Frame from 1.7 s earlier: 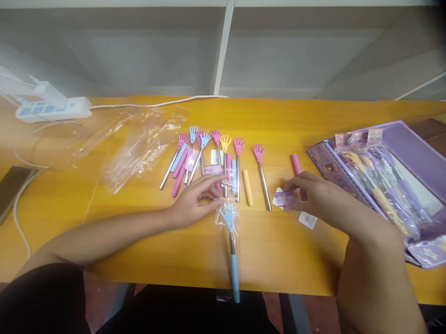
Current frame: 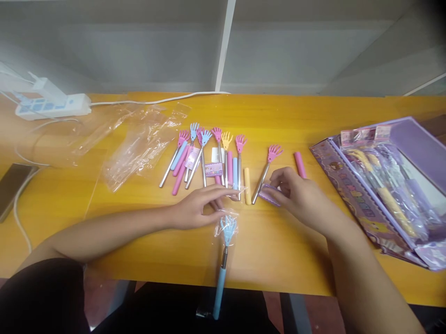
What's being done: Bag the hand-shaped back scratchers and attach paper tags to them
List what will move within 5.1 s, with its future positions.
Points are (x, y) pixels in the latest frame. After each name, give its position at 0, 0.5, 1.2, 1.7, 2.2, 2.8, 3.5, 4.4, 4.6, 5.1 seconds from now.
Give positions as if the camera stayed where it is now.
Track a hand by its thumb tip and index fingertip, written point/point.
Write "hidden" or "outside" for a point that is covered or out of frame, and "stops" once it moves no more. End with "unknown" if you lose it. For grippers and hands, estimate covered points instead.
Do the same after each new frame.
purple paper tag: (270, 195) (250, 194) (265, 192) (255, 191) (255, 187) (245, 190) (241, 197) (237, 198) (237, 199) (234, 202)
left hand: (226, 214)/(242, 193) (224, 209)/(237, 187) (224, 211)/(238, 188) (225, 211)/(239, 188) (225, 214)/(240, 189) (220, 213)/(238, 187) (220, 212)/(239, 186) (217, 207)/(239, 184) (217, 206)/(241, 183) (213, 204)/(239, 182)
right hand: (264, 189)/(273, 187) (250, 196)/(245, 188) (259, 193)/(256, 183) (261, 193)/(271, 195) (255, 194)/(268, 186) (252, 196)/(245, 178) (250, 199)/(243, 190) (251, 203)/(240, 193) (251, 203)/(237, 193) (249, 204)/(234, 195)

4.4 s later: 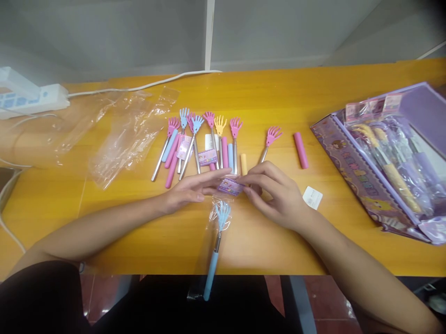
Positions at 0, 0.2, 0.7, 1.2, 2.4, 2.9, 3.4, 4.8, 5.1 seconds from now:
left hand: (209, 198)/(234, 172) (210, 197)/(234, 171) (205, 196)/(233, 169) (206, 192)/(228, 187) (221, 189)/(218, 200) (218, 188)/(219, 200) (214, 185)/(208, 199) (215, 195)/(216, 200) (216, 194)/(220, 194)
right hand: (246, 190)/(235, 181) (247, 191)/(231, 182) (245, 192)/(228, 184) (247, 189)/(229, 183) (243, 202)/(224, 180) (246, 206)/(225, 185) (244, 213)/(216, 204) (235, 194)/(246, 208) (236, 192)/(249, 208)

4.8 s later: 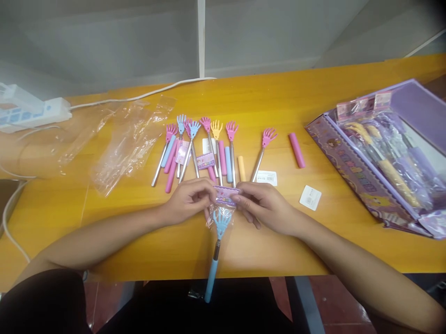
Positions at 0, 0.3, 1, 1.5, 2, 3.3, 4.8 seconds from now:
blue back scratcher in clear bag: (217, 250) (219, 249) (226, 252) (231, 256) (229, 260) (225, 262) hidden
purple paper tag: (225, 197) (227, 196) (227, 198) (223, 203) (221, 206) (221, 208) hidden
left hand: (214, 198)/(215, 203) (215, 197)/(219, 197) (210, 200)/(215, 207) (220, 199)/(215, 196) (225, 213)/(215, 214) (220, 202)/(211, 206) (202, 184)/(218, 201)
right hand: (233, 196)/(246, 210) (234, 195)/(248, 210) (234, 196)/(241, 210) (232, 204)/(239, 213) (230, 210)/(233, 214) (232, 209)/(238, 215) unknown

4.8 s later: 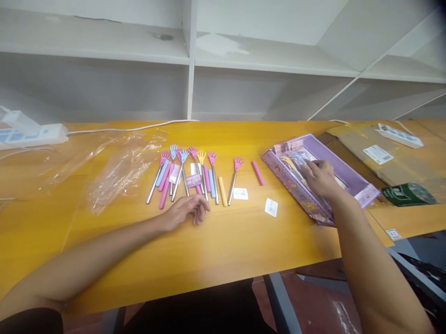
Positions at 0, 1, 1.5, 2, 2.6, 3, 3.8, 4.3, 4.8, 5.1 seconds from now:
pink back scratcher with metal shaft: (234, 179) (235, 180) (224, 189) (201, 187) (176, 188) (175, 188) (173, 186) (174, 187) (176, 183) (184, 180)
pink handle sleeve: (258, 173) (258, 173) (258, 173) (257, 166) (228, 195) (224, 204) (222, 206) (222, 206) (227, 203) (230, 196)
left hand: (196, 196)/(208, 212) (208, 208)/(208, 218) (215, 234)/(216, 230) (212, 214)/(208, 219) (201, 196)/(205, 199) (202, 200)/(208, 203) (206, 201)/(209, 205) (206, 203)/(210, 206) (206, 203)/(210, 198) (192, 191)/(204, 197)

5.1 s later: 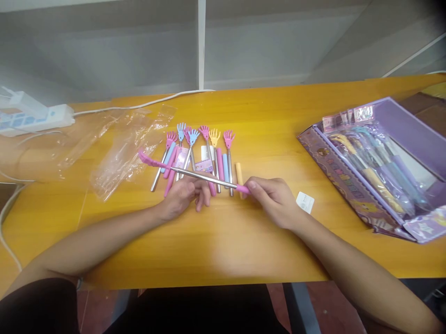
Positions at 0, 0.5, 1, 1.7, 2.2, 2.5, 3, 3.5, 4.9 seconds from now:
pink back scratcher with metal shaft: (181, 171) (189, 185) (194, 182) (195, 184) (193, 183) (193, 184) (195, 195) (195, 192) (198, 187)
pink handle sleeve: (245, 190) (255, 189) (270, 175) (268, 178) (264, 178) (265, 179) (247, 189) (249, 191) (247, 181)
left hand: (194, 184)/(211, 189) (187, 174)/(184, 189) (186, 171)/(186, 192) (188, 176)/(189, 198) (187, 175)/(189, 195) (185, 177)/(189, 197) (194, 189)/(205, 206) (192, 184)/(199, 203) (191, 183)/(185, 202)
right hand: (247, 183)/(246, 199) (255, 176)/(260, 198) (285, 154)/(277, 165) (281, 161)/(272, 166) (280, 166)/(272, 158) (282, 170)/(275, 154) (259, 184)/(257, 159) (248, 190)/(245, 181) (262, 178)/(249, 172)

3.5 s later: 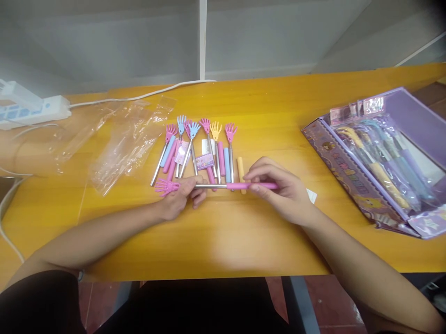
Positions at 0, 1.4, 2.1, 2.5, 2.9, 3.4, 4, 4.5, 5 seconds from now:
pink back scratcher with metal shaft: (195, 186) (198, 181) (197, 186) (196, 189) (196, 191) (198, 193) stops
pink handle sleeve: (251, 186) (250, 176) (248, 182) (245, 185) (243, 188) (241, 190) (239, 191) (238, 193) (233, 194)
left hand: (192, 178)/(199, 198) (190, 177)/(184, 197) (190, 181)/(190, 199) (191, 186)/(190, 202) (191, 186)/(190, 203) (193, 190)/(192, 206) (195, 191)/(193, 208) (199, 196)/(193, 211) (200, 193)/(196, 208)
right hand: (250, 185)/(247, 175) (264, 173)/(250, 166) (257, 181)/(244, 176) (253, 186)/(240, 181) (250, 189)/(236, 184) (247, 191)/(234, 184) (242, 192)/(230, 181) (241, 194)/(229, 182) (233, 199)/(222, 196)

